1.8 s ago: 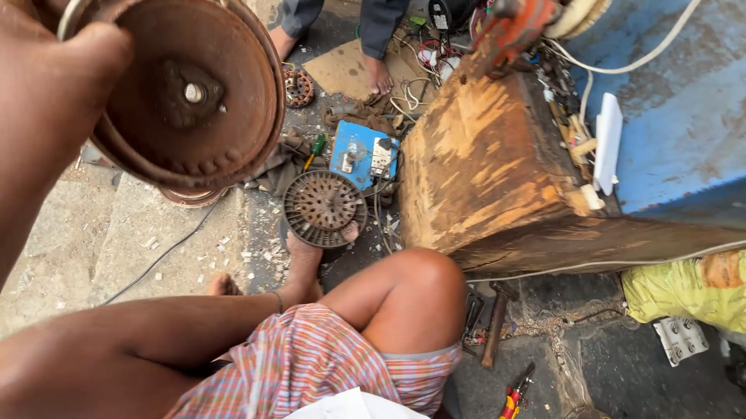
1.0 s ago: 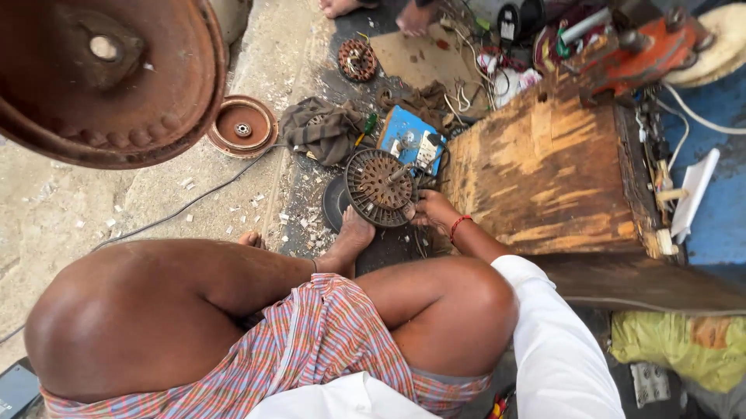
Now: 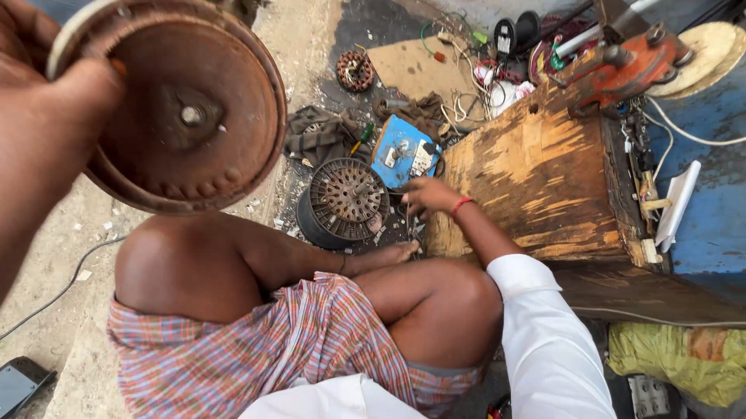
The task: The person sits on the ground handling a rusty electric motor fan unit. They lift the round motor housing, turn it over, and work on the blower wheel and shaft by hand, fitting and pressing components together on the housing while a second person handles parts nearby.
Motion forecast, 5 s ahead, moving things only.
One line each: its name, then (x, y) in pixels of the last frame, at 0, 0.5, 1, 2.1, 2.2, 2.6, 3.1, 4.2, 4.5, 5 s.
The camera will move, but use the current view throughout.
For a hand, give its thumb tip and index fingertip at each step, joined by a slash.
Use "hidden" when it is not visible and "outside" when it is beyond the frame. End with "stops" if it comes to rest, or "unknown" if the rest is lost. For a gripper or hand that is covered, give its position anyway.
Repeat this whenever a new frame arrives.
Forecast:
rusty round motor cover with cream rim: (175, 107) (290, 177) (305, 208) (328, 210) (327, 198) (320, 158) (340, 201) (279, 152) (265, 139) (277, 152)
left hand: (114, 69)/(95, 67) (243, 158)/(223, 159) (260, 199)/(243, 200) (290, 192)/(282, 187) (287, 181)/(279, 176) (281, 143)/(272, 138) (310, 191)/(300, 179) (251, 168)/(236, 147) (248, 179)/(231, 158) (246, 189)/(230, 174)
right hand: (405, 200)/(402, 188) (409, 173)/(398, 167) (370, 205)/(353, 203) (389, 205)/(369, 195) (389, 199)/(370, 191) (377, 154)/(366, 152) (393, 182)/(380, 181) (326, 181)/(319, 163) (366, 166)/(362, 154) (391, 165)/(389, 153)

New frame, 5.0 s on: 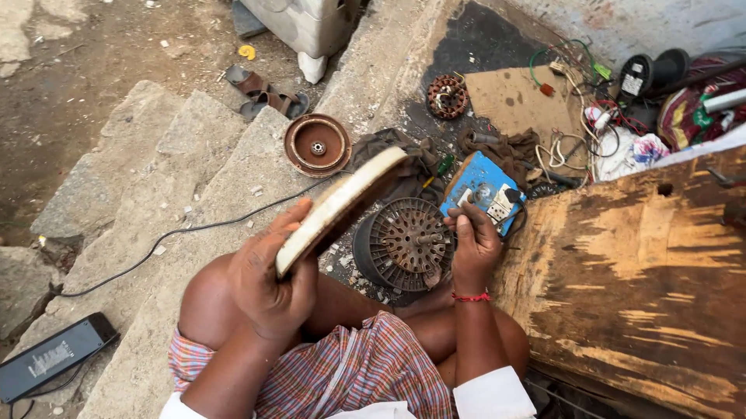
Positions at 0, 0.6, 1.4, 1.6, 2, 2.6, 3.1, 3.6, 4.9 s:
rusty round motor cover with cream rim: (343, 209) (305, 193) (307, 196) (309, 197) (293, 189) (291, 188) (297, 191) (294, 181) (296, 190)
dark grey rag: (396, 157) (391, 163) (448, 156) (444, 168) (412, 164) (405, 163) (395, 162) (392, 160) (405, 168)
silver perforated rotor with shaft: hidden (397, 170) (397, 170) (397, 170) (397, 170) (397, 170) (397, 170) (397, 170) (402, 150)
left hand: (305, 241)/(290, 228) (280, 196)/(272, 188) (282, 197)/(274, 192) (281, 194)/(273, 189) (268, 190)/(259, 187) (264, 190)/(252, 185) (273, 188)/(265, 184) (264, 182)/(255, 179) (266, 194)/(256, 190)
right hand: (464, 218)/(465, 205) (415, 169)/(417, 137) (502, 146)/(500, 135) (493, 158)/(494, 145) (467, 166)/(470, 151) (424, 175)/(439, 147) (430, 173)/(431, 163) (415, 183)/(423, 162) (424, 139)/(423, 137)

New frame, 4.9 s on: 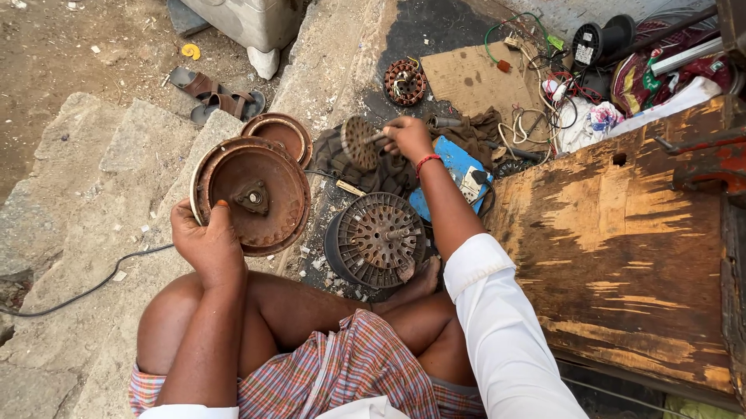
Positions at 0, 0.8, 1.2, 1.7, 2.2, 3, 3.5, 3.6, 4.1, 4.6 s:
rusty round motor cover with cream rim: (252, 196) (239, 197) (240, 187) (275, 148) stops
silver perforated rotor with shaft: (361, 142) (375, 114) stops
left hand: (219, 203)/(207, 201) (210, 204)/(198, 201) (217, 187)/(199, 183) (257, 158)/(232, 161) (263, 161)/(245, 168) (312, 166)/(293, 157) (377, 250)/(365, 228) (371, 256)/(360, 247) (375, 282)/(355, 292) (379, 271)/(363, 274)
right hand: (384, 128)/(383, 125) (387, 107)/(392, 94) (416, 140)/(418, 127) (482, 195)/(478, 187) (485, 199)/(479, 191) (482, 199)/(478, 189) (528, 366)/(527, 353) (533, 385)/(530, 373) (487, 401)/(484, 390) (454, 400)/(453, 391)

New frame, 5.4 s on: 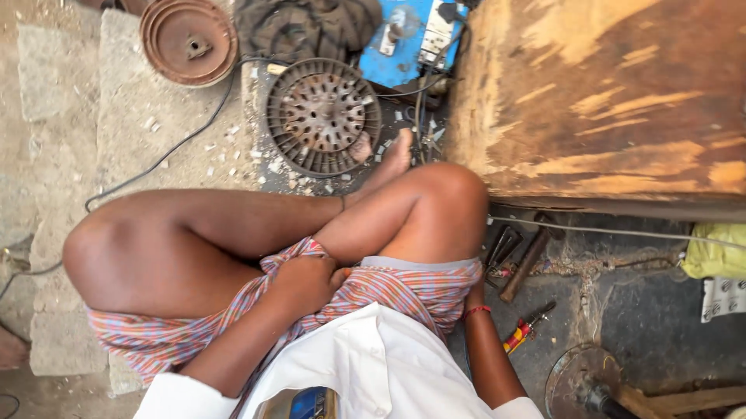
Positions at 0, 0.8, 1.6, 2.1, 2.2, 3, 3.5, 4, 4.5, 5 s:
perforated metal rotor with shaft: (323, 112) (323, 112) (337, 114) (305, 96) (324, 101) stops
small piece of brown sandpaper: (361, 147) (361, 147) (361, 147) (361, 147) (361, 147) (329, 130) (302, 116) (297, 146) (303, 130) (299, 124)
left hand: (351, 264)/(333, 269) (306, 201)/(299, 188) (337, 113)/(321, 103) (308, 89)/(299, 65) (324, 97)/(316, 79) (305, 81)/(311, 74) (266, 88)/(315, 104) (259, 93)/(321, 106) (277, 108)/(316, 105) (267, 108)/(308, 100)
right hand: (449, 265)/(448, 261) (427, 252)/(425, 253) (417, 273)/(412, 277) (466, 256)/(458, 258) (503, 253)/(493, 251) (361, 143)/(364, 142) (300, 159)/(298, 151) (311, 163)/(309, 153) (307, 131)/(308, 117) (270, 176)/(267, 166)

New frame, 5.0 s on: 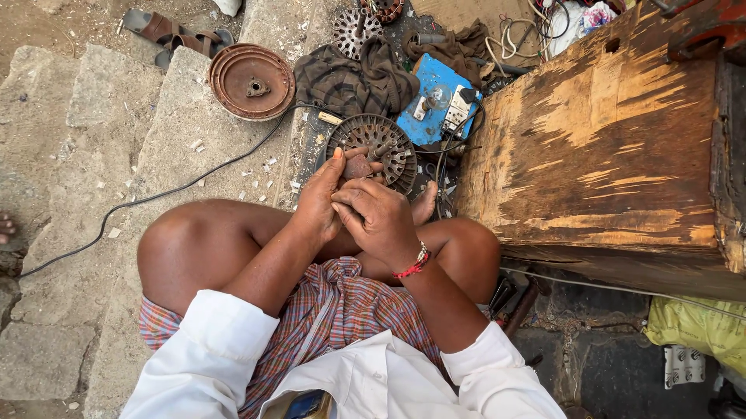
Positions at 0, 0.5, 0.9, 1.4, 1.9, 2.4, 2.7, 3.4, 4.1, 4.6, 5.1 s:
small piece of brown sandpaper: (357, 168) (355, 167) (359, 170) (360, 172) hidden hidden hidden hidden hidden (378, 171) (381, 163)
left hand: (333, 151)/(364, 150) (335, 151)/(362, 152) (338, 151)/(368, 152) (345, 161)/(369, 160) (366, 159)/(359, 134) (375, 161)/(375, 144) (374, 162)/(376, 145) (371, 173)/(367, 134) (373, 168)/(373, 139) (368, 166)/(374, 139) (387, 154)/(380, 136)
right hand: (335, 207)/(335, 198) (334, 207)/(337, 201) (360, 201)/(358, 196) (390, 175)/(396, 160) (409, 176)/(412, 174) (385, 193)/(377, 185) (396, 184)/(383, 178) (394, 155)/(395, 146) (386, 164)/(385, 155) (379, 172)/(376, 163) (387, 162)/(386, 153)

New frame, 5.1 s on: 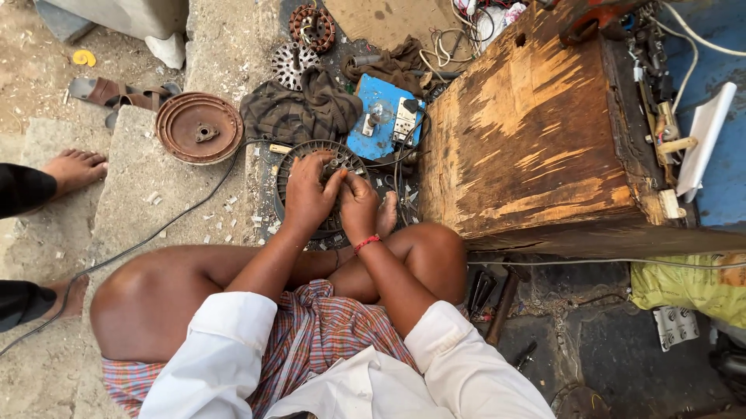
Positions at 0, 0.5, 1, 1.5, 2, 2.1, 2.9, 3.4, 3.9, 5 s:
perforated metal rotor with shaft: (326, 177) (327, 181) (316, 179) (313, 180) (311, 185) (311, 183) (309, 181) (312, 178) stops
small piece of brown sandpaper: (334, 184) (335, 176) (325, 172) (318, 174) (332, 182) (328, 185) (320, 175) hidden hidden hidden
left hand: (337, 173)/(327, 157) (330, 169)/(332, 156) (314, 179)/(318, 165) (309, 176)/(313, 163) (300, 182)/(295, 172) (300, 187)/(297, 178) (298, 188)/(295, 171) (309, 183)/(307, 174) (305, 183)/(302, 175) (302, 180)/(304, 175)
right hand: (342, 181)/(340, 173) (342, 177)/(338, 168) (318, 187)/(316, 179) (319, 187)/(314, 180) (339, 189)/(333, 185) (336, 191)/(331, 187) (320, 180)/(319, 171) (316, 185)/(311, 176) (319, 196)/(311, 186) (317, 196)/(310, 187)

